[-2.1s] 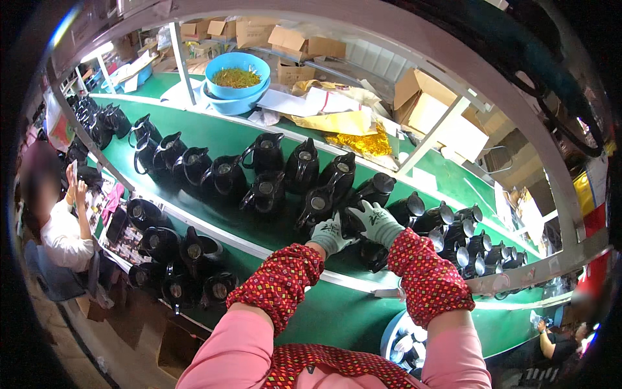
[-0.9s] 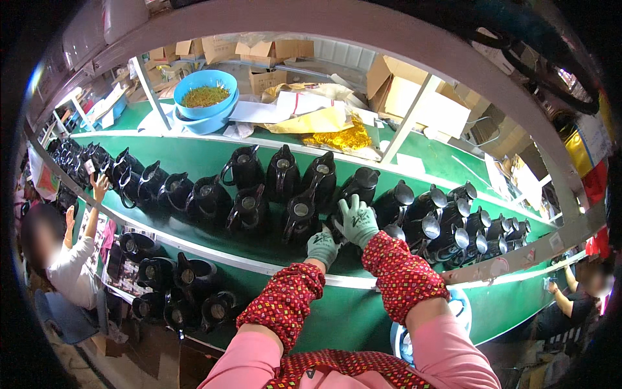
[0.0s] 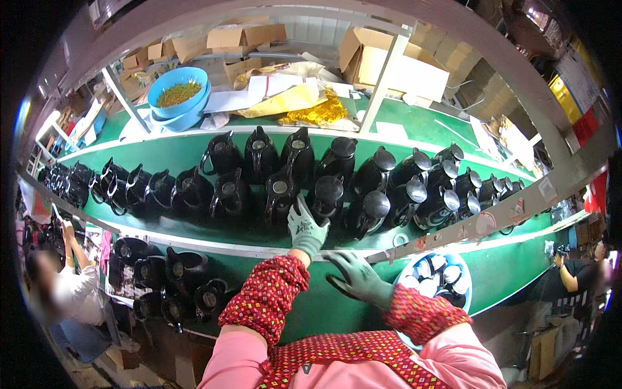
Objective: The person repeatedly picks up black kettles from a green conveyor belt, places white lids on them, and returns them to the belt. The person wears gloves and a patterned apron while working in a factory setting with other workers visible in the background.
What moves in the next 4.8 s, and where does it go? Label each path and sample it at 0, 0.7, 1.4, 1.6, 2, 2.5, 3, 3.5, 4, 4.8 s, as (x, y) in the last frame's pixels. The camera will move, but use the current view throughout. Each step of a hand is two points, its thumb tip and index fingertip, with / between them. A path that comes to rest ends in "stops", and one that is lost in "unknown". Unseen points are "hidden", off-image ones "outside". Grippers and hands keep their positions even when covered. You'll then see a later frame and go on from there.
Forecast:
black and white kettle lid: hidden hidden hidden (415, 295) (372, 275) (221, 179) (236, 182) stops
black and white kettle lid: hidden hidden hidden (436, 270) (444, 277) (321, 242) (290, 177) stops
black and white kettle lid: hidden hidden hidden hidden hidden (342, 239) (302, 153) (304, 150) (304, 142) (314, 137)
left hand: (332, 223)/(303, 196) (377, 220)/(373, 183) (396, 320)/(416, 296) (407, 318)/(422, 296) (382, 290)/(368, 260) (232, 190)/(239, 168) (254, 207)/(259, 183) (252, 224)/(244, 188) (224, 298)/(204, 267) (228, 299)/(209, 273)
right hand: (334, 275)/(334, 252) (434, 297)/(438, 287) (413, 276)/(426, 255) (416, 276)/(428, 256) (438, 286)/(441, 270) (331, 260)/(331, 224) (304, 189)/(296, 166) (300, 180)/(303, 146) (317, 157)/(298, 138) (323, 146)/(310, 127)

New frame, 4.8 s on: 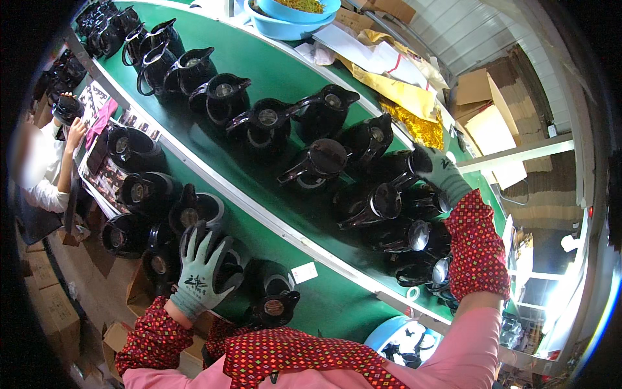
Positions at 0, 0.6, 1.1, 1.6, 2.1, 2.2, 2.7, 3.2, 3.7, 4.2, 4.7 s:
black and white kettle lid: (386, 201) (386, 201) (386, 201) (386, 201) (386, 201) (386, 201) (386, 201) (386, 201) (391, 207) (394, 212) (391, 220)
black and white kettle lid: (421, 160) (419, 162) (423, 166) (421, 156) (422, 158) (425, 161) (422, 165) (421, 167) (430, 172) stops
left hand: (235, 279)/(227, 240) (233, 280)/(226, 239) (233, 280)/(225, 240) (233, 285)/(225, 242) (244, 276)/(232, 237) (244, 274)/(232, 237) (238, 281)/(228, 240) (232, 278)/(225, 242) (241, 277)/(227, 237) (293, 326)/(290, 288) (292, 320)/(291, 290)
right hand: (418, 172)/(419, 144) (414, 181)/(411, 146) (415, 166)/(427, 149) (411, 167)/(422, 143) (418, 170)/(425, 147) (418, 167)/(429, 148) (413, 172)/(421, 151) (415, 153)/(433, 157) (390, 196)/(404, 174) (392, 207)/(398, 176) (411, 216)/(387, 189)

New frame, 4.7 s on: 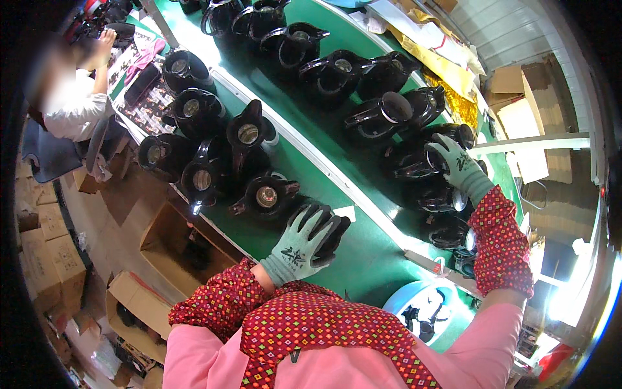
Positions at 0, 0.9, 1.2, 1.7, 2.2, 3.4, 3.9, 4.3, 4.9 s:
black and white kettle lid: (439, 157) (445, 158) (443, 157) (437, 159) (430, 158) (424, 164) (420, 161) (431, 162) (431, 162)
left hand: (328, 257)/(336, 219) (332, 259)/(338, 219) (333, 257)/(339, 217) (343, 223)/(313, 171) (402, 193)/(396, 148) (405, 179)/(400, 155) (407, 179)/(398, 140) (407, 262)/(422, 223) (370, 289)/(374, 268)
right hand: (447, 173)/(429, 143) (438, 155)/(449, 139) (437, 158)/(447, 135) (431, 174)/(439, 137) (439, 178)/(430, 141) (421, 160)/(436, 144) (427, 175)/(452, 163) (387, 301)/(414, 300) (380, 311)/(395, 296)

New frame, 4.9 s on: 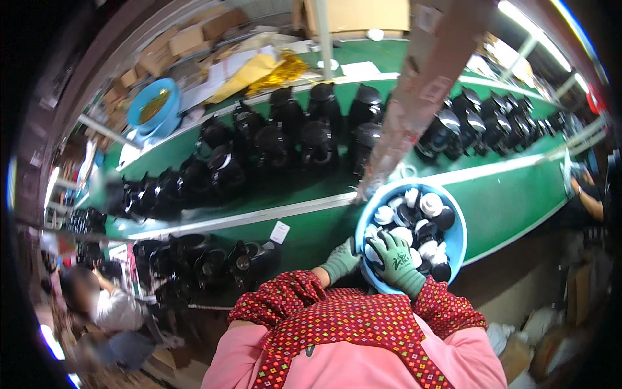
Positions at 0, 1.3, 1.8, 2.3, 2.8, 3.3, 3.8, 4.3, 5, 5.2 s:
black kettle: (273, 148) (286, 197) (315, 252) (323, 248) (322, 247) (323, 244) stops
black and white kettle lid: (269, 137) (286, 184) (336, 245) (350, 245) (352, 244) (352, 240) (353, 233) (352, 237) (348, 239) (346, 235)
left hand: (363, 255)/(353, 237) (270, 220)/(261, 205) (313, 272)/(307, 258) (321, 273)/(316, 250) (323, 267)/(317, 249) (323, 267)/(317, 247) (322, 260)/(315, 244) (319, 259)/(312, 242) (314, 259)/(311, 240) (313, 255)/(308, 238)
right hand: (373, 266)/(369, 244) (307, 236)/(309, 203) (324, 264)/(327, 229) (360, 264)/(334, 248) (343, 256)/(350, 225) (362, 254)/(337, 252) (343, 257)/(340, 223) (342, 250)/(338, 215) (355, 258)/(327, 240) (353, 257)/(324, 228)

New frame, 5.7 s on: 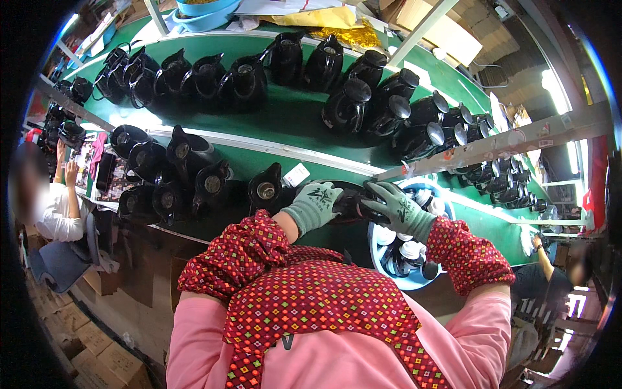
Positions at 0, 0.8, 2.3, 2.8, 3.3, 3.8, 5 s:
black and white kettle lid: (370, 204) (366, 198) (366, 190) (373, 194) (373, 197) stops
left hand: (338, 213)/(336, 194) (334, 214)/(331, 193) (338, 213)/(332, 193) (336, 228)/(339, 202) (341, 230)/(341, 207) stops
right hand: (377, 221)/(360, 202) (376, 217)/(354, 201) (367, 210)/(349, 182) (375, 215)/(361, 181) (371, 216)/(377, 181) (367, 218)/(356, 180) (369, 221)/(365, 186)

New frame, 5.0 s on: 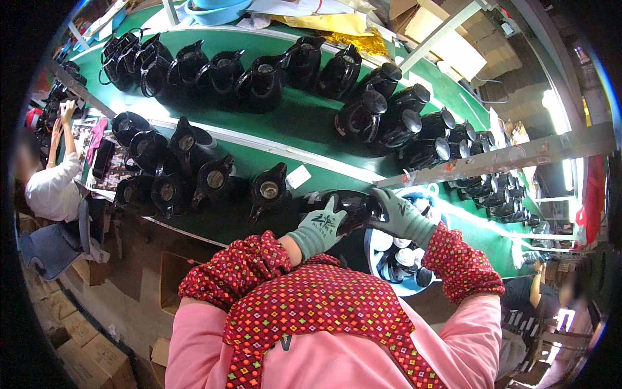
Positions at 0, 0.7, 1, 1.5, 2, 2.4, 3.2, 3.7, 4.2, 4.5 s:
black kettle: (346, 210) (341, 206) (336, 203) (336, 194) (325, 101) (312, 89) (320, 82) stops
black and white kettle lid: (378, 208) (367, 192) (360, 185) (357, 178) (336, 90) (315, 77) (326, 70) stops
black and white kettle lid: hidden hidden hidden hidden hidden (429, 214) (378, 118) (353, 65) (370, 63) (364, 65)
left hand: (340, 235)/(342, 214) (347, 241)/(336, 216) (350, 234)/(339, 211) (333, 217)/(323, 199) (307, 116)/(299, 97) (309, 106)/(297, 98) (362, 108)/(357, 91) (367, 110)/(361, 100) (375, 109)/(368, 95) (377, 109)/(371, 95)
right hand: (372, 228)/(371, 193) (357, 195)/(362, 177) (347, 183)/(359, 169) (340, 182)/(350, 167) (385, 208)/(389, 202) (417, 217)/(434, 202) (371, 135)/(389, 102) (357, 79)/(348, 55) (366, 74)/(362, 59) (369, 75)/(356, 56)

